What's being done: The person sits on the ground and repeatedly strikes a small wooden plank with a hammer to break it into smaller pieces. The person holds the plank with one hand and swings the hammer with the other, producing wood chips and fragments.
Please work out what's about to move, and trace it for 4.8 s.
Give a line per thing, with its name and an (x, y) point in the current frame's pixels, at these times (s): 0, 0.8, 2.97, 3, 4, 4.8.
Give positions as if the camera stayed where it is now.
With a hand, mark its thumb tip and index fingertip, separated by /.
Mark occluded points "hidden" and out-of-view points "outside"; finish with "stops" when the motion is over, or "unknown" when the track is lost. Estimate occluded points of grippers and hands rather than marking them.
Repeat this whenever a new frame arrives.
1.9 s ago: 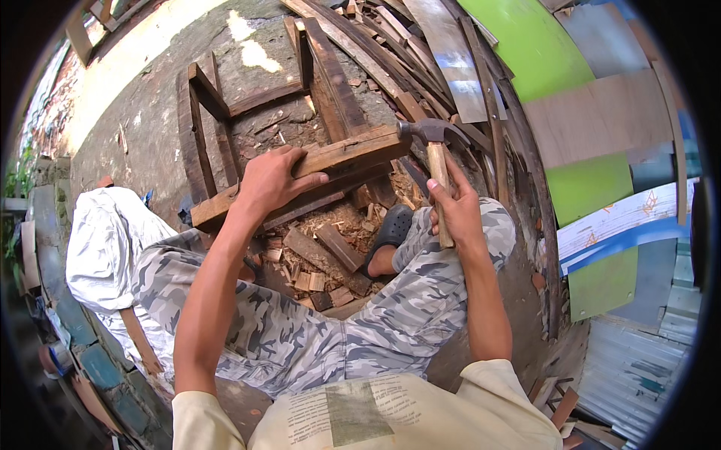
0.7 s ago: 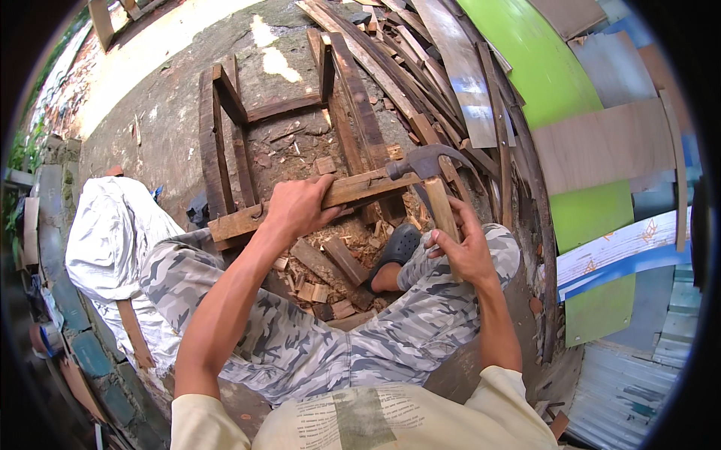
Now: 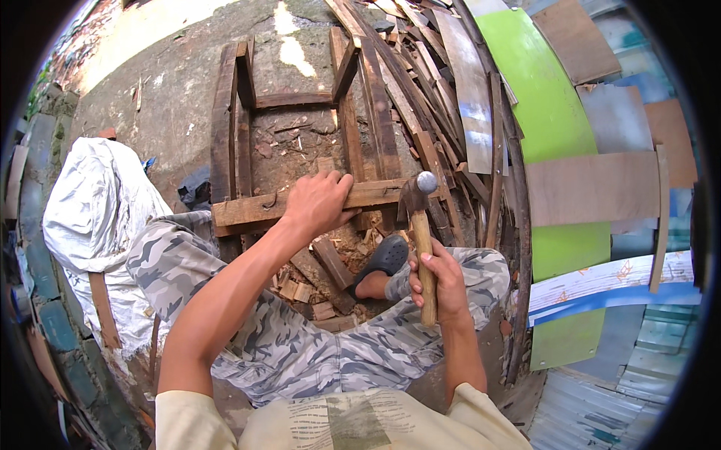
claw hammer with wooden handle: (420, 231) (412, 191) (410, 210) (409, 210) (437, 206) (365, 273)
dark wooden plank with nail holes: (315, 214) (322, 211) (331, 214) (330, 213) (329, 207) (329, 198)
light brown wooden plank: (315, 201) (324, 201) (333, 203) (332, 202) (327, 198) (329, 188)
right hand: (425, 251)/(415, 234) (416, 193)/(399, 194) (414, 205)/(390, 218) (415, 209)/(390, 220) (444, 210)/(415, 212) (367, 275)/(350, 281)

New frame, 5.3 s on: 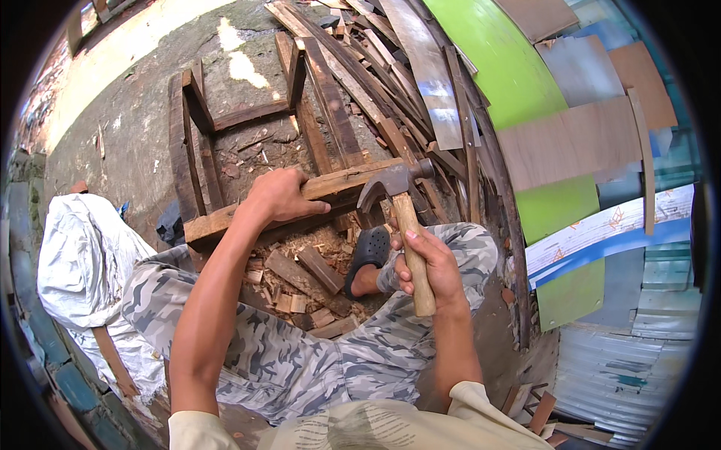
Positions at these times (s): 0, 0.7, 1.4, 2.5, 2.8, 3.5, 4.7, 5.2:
claw hammer with wooden handle: (404, 216) (378, 177) (381, 198) (378, 221) (372, 213) (366, 212) (411, 206) (437, 155)
dark wooden plank with nail holes: (306, 206) (296, 223) (299, 223) (299, 223) (304, 216) (297, 218) (298, 213) (303, 212)
light brown wooden plank: (302, 195) (296, 211) (300, 212) (298, 213) (301, 205) (299, 209) (297, 203) (300, 203)
left hand: (325, 211)/(300, 195) (332, 219)/(306, 199) (330, 222)/(309, 201) (328, 220)/(312, 200) (325, 221)/(307, 197) (301, 206)/(291, 199) (316, 219)/(288, 197) (317, 219)/(286, 201)
right hand: (409, 229)/(394, 223) (372, 192)/(381, 170) (373, 210)/(377, 197) (365, 234)/(382, 213) (360, 231)/(373, 210) (346, 236)/(368, 206) (397, 230)/(405, 209) (428, 185)/(438, 155)

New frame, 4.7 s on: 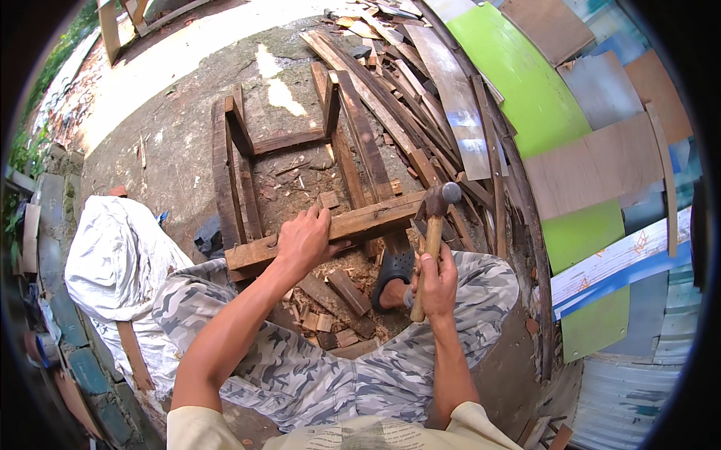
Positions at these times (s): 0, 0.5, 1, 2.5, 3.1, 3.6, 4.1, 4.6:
claw hammer with wooden handle: (434, 234) (458, 187) (451, 179) (428, 202) (429, 199) (452, 177) (415, 217) (440, 268)
left hand: (346, 243)/(321, 221) (346, 243)/(319, 225) (344, 242)/(318, 225) (346, 242)/(320, 223) (344, 240)/(319, 220) (345, 241)/(319, 217) (344, 243)/(317, 218) (347, 223)/(318, 214)
right hand: (419, 256)/(429, 237) (449, 215)/(460, 186) (446, 212)/(457, 174) (431, 229)/(430, 189) (436, 225)/(436, 182) (444, 208)/(451, 166) (421, 243)/(419, 203) (432, 295)/(441, 261)

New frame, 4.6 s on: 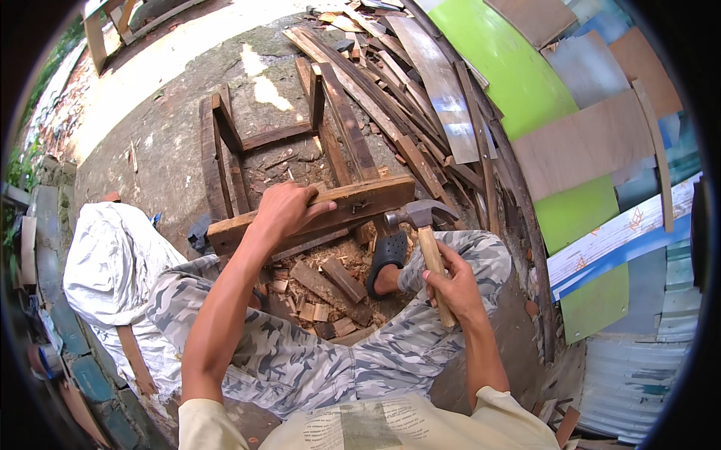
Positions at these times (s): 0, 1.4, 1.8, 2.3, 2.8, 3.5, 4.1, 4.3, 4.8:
claw hammer with wooden handle: (428, 247) (382, 205) (375, 201) (373, 202) (364, 199) (370, 203) (360, 194) (363, 206) (364, 192)
dark wooden plank with nail holes: (315, 216) (308, 228) (315, 225) (316, 225) (309, 227) (309, 223) (312, 225) (323, 223) (313, 217)
light brown wooden plank: (311, 202) hidden hidden hidden hidden hidden hidden (302, 227) hidden
left hand: (333, 209)/(305, 203) (336, 238)/(319, 202) (339, 239)/(319, 205) (335, 239)/(315, 209) (338, 236)/(312, 206) (336, 232)/(310, 207) (337, 234)/(313, 211) (335, 238)/(311, 215) (337, 227)/(308, 204)
right hand: (423, 274)/(429, 241) (388, 203)/(388, 209) (379, 193)/(387, 193) (369, 179)/(379, 181) (350, 143)/(362, 161) (353, 139)/(363, 152) (353, 131)/(363, 146) (374, 154)/(379, 167) (371, 115)/(376, 139)

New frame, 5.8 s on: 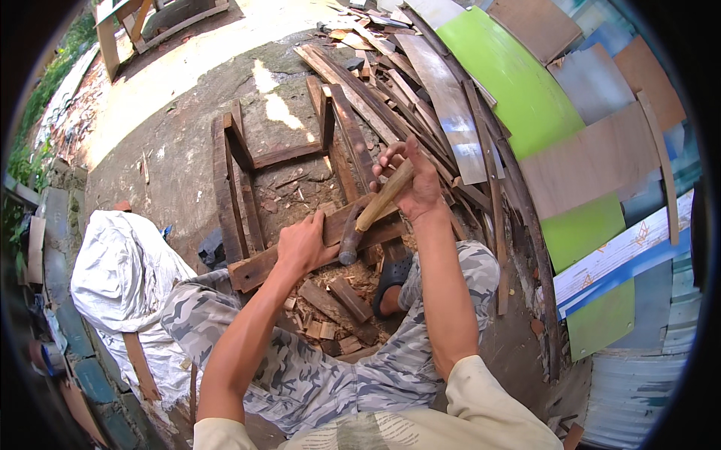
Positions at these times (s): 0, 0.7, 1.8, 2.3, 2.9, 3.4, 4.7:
claw hammer with wooden handle: (372, 210) (360, 212) (352, 214) (353, 212) (358, 216) (354, 212) (276, 240)
left hand: (339, 245)/(318, 216) (346, 250)/(317, 219) (344, 247)/(321, 233) (354, 245)/(325, 230) (353, 241)/(328, 223) (356, 241)/(334, 224) (328, 253)/(327, 242)
right hand: (419, 128)/(395, 151) (389, 148)/(388, 171) (388, 125)/(332, 116) (440, 110)/(405, 88) (465, 107)/(437, 82) (551, 121)/(531, 96) (345, 237)/(331, 221)

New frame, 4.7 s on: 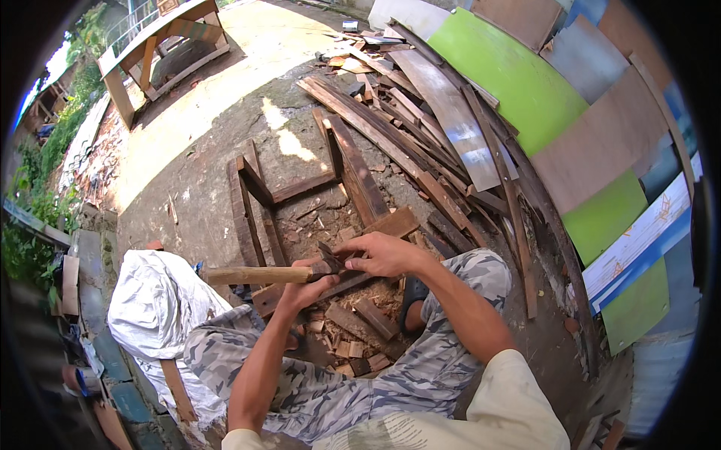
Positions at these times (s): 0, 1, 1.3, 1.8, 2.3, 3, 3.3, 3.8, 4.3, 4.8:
claw hammer with wooden handle: (287, 273) (340, 254) (327, 243) (311, 240) (319, 240) (377, 286) (378, 249) (420, 202) stops
dark wooden plank with nail holes: (336, 265) (334, 274) (335, 264) (334, 264) (332, 266) (334, 262) (334, 262) (338, 259) (268, 231) (287, 276)
left hand: (336, 281)/(336, 270) (353, 271)/(337, 271) (347, 258)/(335, 258) (343, 251)/(338, 255) (345, 252)/(337, 254) (352, 281)/(346, 251) (333, 258)/(308, 224) (349, 275)/(328, 245) (281, 228)/(265, 221) (272, 260)/(272, 266)
right hand: (347, 266)/(333, 252) (374, 232)/(378, 225) (363, 242)/(362, 230) (364, 245)/(371, 243) (396, 209)/(396, 197) (361, 280)/(374, 294) (372, 263)/(378, 261) (406, 202)/(410, 208) stops

